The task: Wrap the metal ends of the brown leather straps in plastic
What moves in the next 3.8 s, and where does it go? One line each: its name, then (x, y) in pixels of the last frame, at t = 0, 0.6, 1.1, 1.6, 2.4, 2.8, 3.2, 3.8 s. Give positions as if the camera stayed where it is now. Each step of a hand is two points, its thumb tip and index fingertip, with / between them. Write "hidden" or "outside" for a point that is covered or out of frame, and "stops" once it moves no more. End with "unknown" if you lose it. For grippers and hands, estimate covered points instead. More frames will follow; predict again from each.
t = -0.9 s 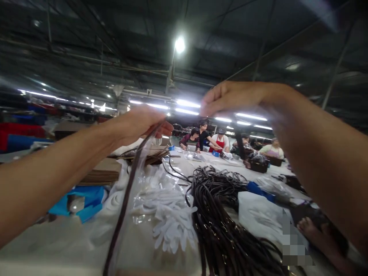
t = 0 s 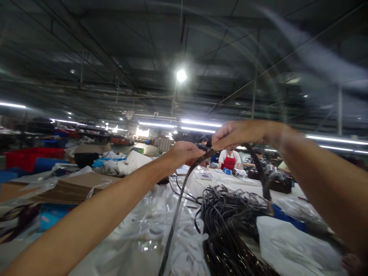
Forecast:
brown leather strap: (187, 176) (154, 192) (174, 204) (196, 208) (209, 213) (211, 226) (220, 222) (205, 265)
clear plastic sleeve: (174, 224) (144, 241) (164, 243) (192, 221) (207, 220) (210, 232) (222, 223) (205, 265)
left hand: (205, 154)/(201, 160) (180, 170)/(172, 174) (194, 167)/(192, 171) (216, 168)/(212, 171) (235, 167)/(228, 170) (236, 178)/(231, 182) (224, 223)/(214, 234) (205, 250)/(193, 263)
right hand: (212, 155)/(218, 156) (233, 164)/(244, 170) (236, 153)/(232, 155) (232, 155)/(229, 152) (230, 169)/(223, 160) (232, 182)/(224, 169) (237, 200)/(226, 216) outside

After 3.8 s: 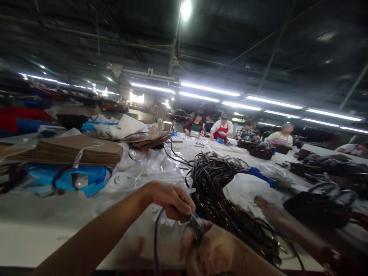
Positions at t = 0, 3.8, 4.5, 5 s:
brown leather strap: (194, 222) (174, 233) (159, 250) outside
clear plastic sleeve: (194, 222) (174, 231) (159, 250) outside
left hand: (197, 214)/(182, 221) (163, 249)/(166, 230) outside (106, 275)/outside
right hand: (199, 246)/(188, 259) (179, 222)/(178, 251) (163, 244)/(156, 241) outside

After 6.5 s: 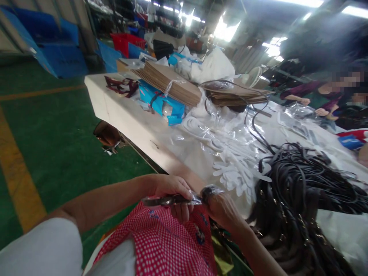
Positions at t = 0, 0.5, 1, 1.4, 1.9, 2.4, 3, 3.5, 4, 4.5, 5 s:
brown leather strap: (198, 199) (210, 210) (238, 211) (237, 201) (239, 193) (230, 188) (235, 192) (263, 208) (239, 233) (232, 236) (253, 220)
clear plastic sleeve: (195, 199) (207, 207) (236, 207) (237, 201) (240, 193) (233, 187) (229, 192) (253, 204) (238, 227) (231, 227) (255, 216)
left hand: (194, 201)/(190, 210) (191, 191)/(205, 192) (212, 196)/(214, 201) (218, 194)/(214, 204) (219, 198)/(213, 201) (216, 203)/(207, 211) (207, 240)/(200, 245) (199, 209)/(189, 215) (190, 207)/(195, 200) (219, 204)/(218, 205) unknown
right hand: (199, 203)/(202, 203) (214, 199)/(221, 252) (252, 195)/(245, 210) (255, 187)/(234, 189) (260, 184)/(233, 184) (221, 189)/(213, 180) (248, 181)/(239, 176) (277, 194)/(267, 190) (246, 233)/(229, 246) (238, 225)/(226, 249) (266, 217)/(252, 222)

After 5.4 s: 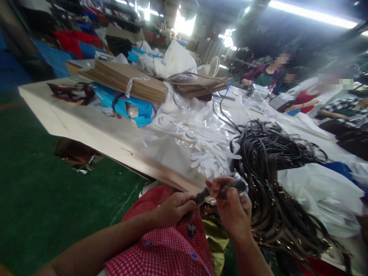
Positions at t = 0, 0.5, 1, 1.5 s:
brown leather strap: (227, 189) (202, 204) (198, 221) (218, 230)
clear plastic sleeve: (230, 188) (203, 202) (196, 217) (218, 228)
left hand: (201, 203)/(193, 213) (199, 218)/(190, 236) (179, 190)/(180, 195) (205, 211)/(209, 218)
right hand: (231, 189)/(221, 183) (189, 213)/(183, 209) (192, 223)/(195, 237) (224, 208)/(224, 232)

